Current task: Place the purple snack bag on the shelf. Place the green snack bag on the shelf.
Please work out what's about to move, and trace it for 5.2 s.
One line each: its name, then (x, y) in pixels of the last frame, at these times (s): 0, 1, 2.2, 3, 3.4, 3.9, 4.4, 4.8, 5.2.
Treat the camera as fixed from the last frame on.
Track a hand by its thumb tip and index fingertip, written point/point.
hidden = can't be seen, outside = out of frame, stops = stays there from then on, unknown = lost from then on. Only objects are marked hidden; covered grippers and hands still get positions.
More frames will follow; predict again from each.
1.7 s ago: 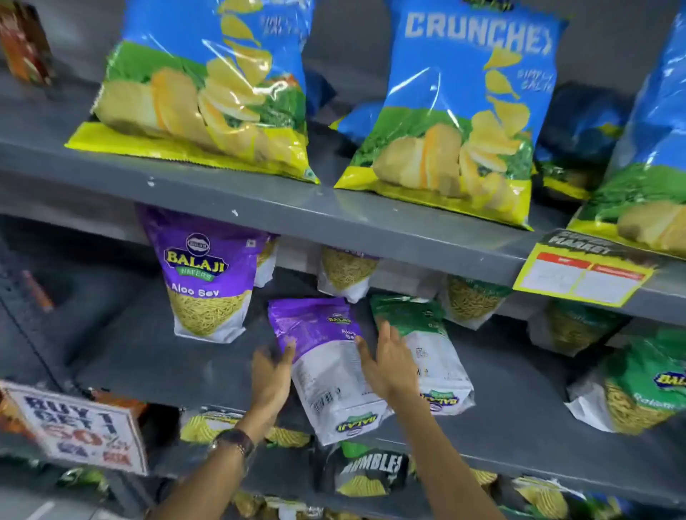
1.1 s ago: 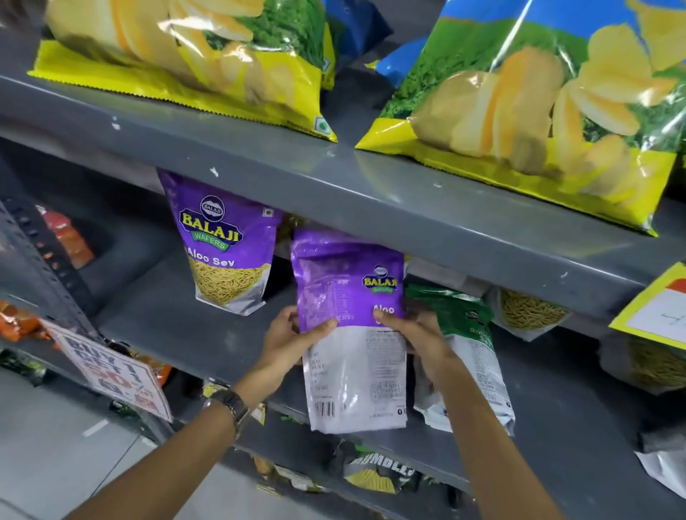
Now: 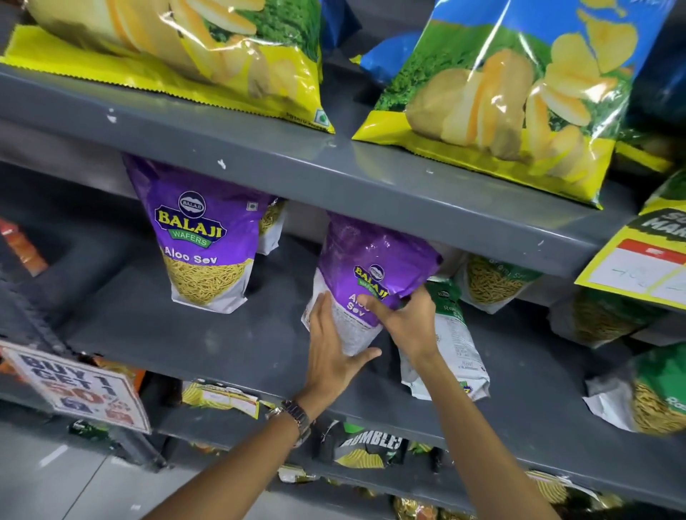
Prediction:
purple Balaji Aloo Sev bag: (367, 284) (349, 276) (349, 283) stops
green Balaji Ratlami Sev bag: (450, 343) (450, 343) (442, 336) (505, 325) (526, 333) (553, 341) (550, 339) (546, 335) (553, 337)
left hand: (385, 349)/(330, 292) (321, 300)/(306, 277) (416, 339)/(409, 340) (476, 356)/(445, 308) (493, 360)/(453, 309) (566, 417)/(485, 340) (543, 375)/(499, 329) (525, 359)/(480, 311) (540, 360)/(499, 319)
right hand: (357, 298)/(382, 291) (368, 284)/(390, 268) (461, 303)/(462, 312) (519, 331)/(537, 301) (554, 327)/(563, 304) (554, 343)/(573, 328) (589, 328)/(608, 314) (570, 329)/(589, 315) (570, 328)/(592, 316)

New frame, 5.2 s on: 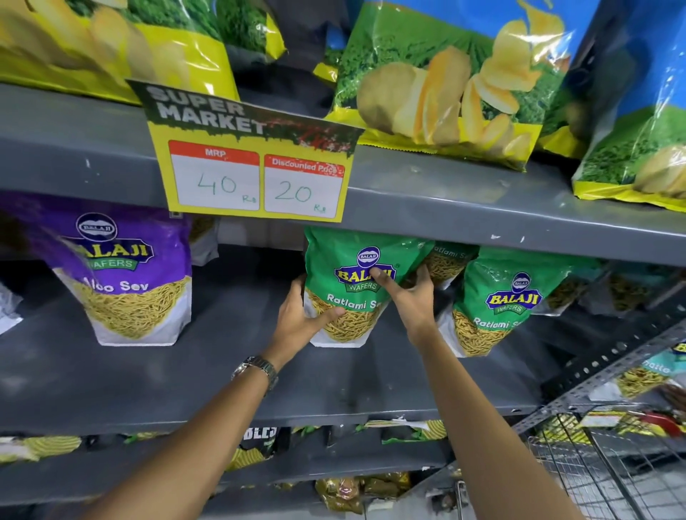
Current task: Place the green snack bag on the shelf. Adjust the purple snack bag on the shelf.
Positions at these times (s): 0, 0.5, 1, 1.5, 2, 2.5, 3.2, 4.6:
green Balaji Ratlami Sev bag: (354, 285) (355, 287) (360, 286) (360, 286) (360, 286) (360, 286) (361, 290) (398, 329)
green Balaji Ratlami Sev bag: (506, 301) (506, 301) (494, 311) (498, 316) (518, 344) (526, 349) stops
left hand: (347, 311)/(319, 280) (342, 307)/(320, 279) (447, 306)/(428, 293) (479, 296)/(470, 305) (501, 327)/(490, 332) (421, 348)/(418, 333) (327, 297)/(329, 292) (111, 332)/(110, 321)
right hand: (372, 273)/(397, 258) (372, 273)/(398, 262) (549, 293)/(541, 294) (534, 304)/(525, 301) (564, 338)/(547, 336) (486, 354)/(498, 345) (379, 308)/(381, 294) (195, 366)/(211, 344)

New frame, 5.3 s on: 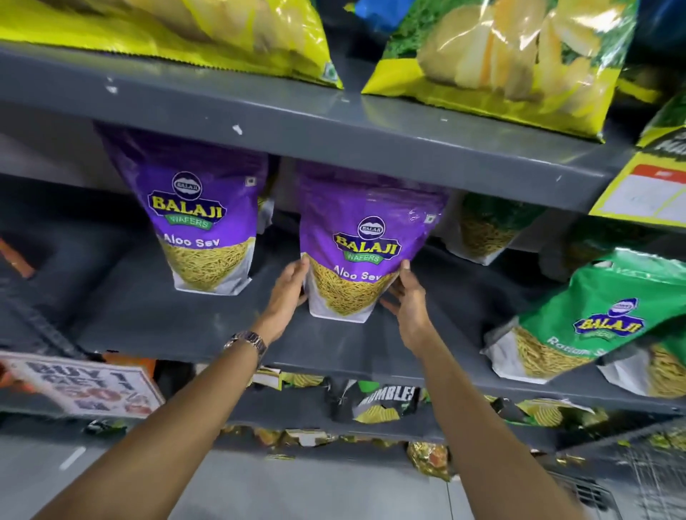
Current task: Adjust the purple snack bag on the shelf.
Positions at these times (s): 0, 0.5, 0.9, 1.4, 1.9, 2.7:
purple Balaji Aloo Sev bag: (361, 252) (369, 275) stops
purple Balaji Aloo Sev bag: (195, 214) (195, 214) (195, 214) (195, 214) (210, 217) (199, 252)
left hand: (306, 259)/(313, 261) (303, 292)/(309, 291) (303, 298)/(309, 299) (179, 269)/(165, 259) (154, 224)/(176, 235) (115, 268)/(150, 275)
right hand: (400, 262)/(381, 264) (409, 296)/(390, 295) (412, 301)/(393, 299) (282, 345)/(285, 333) (207, 251)/(224, 233) (210, 301)/(224, 278)

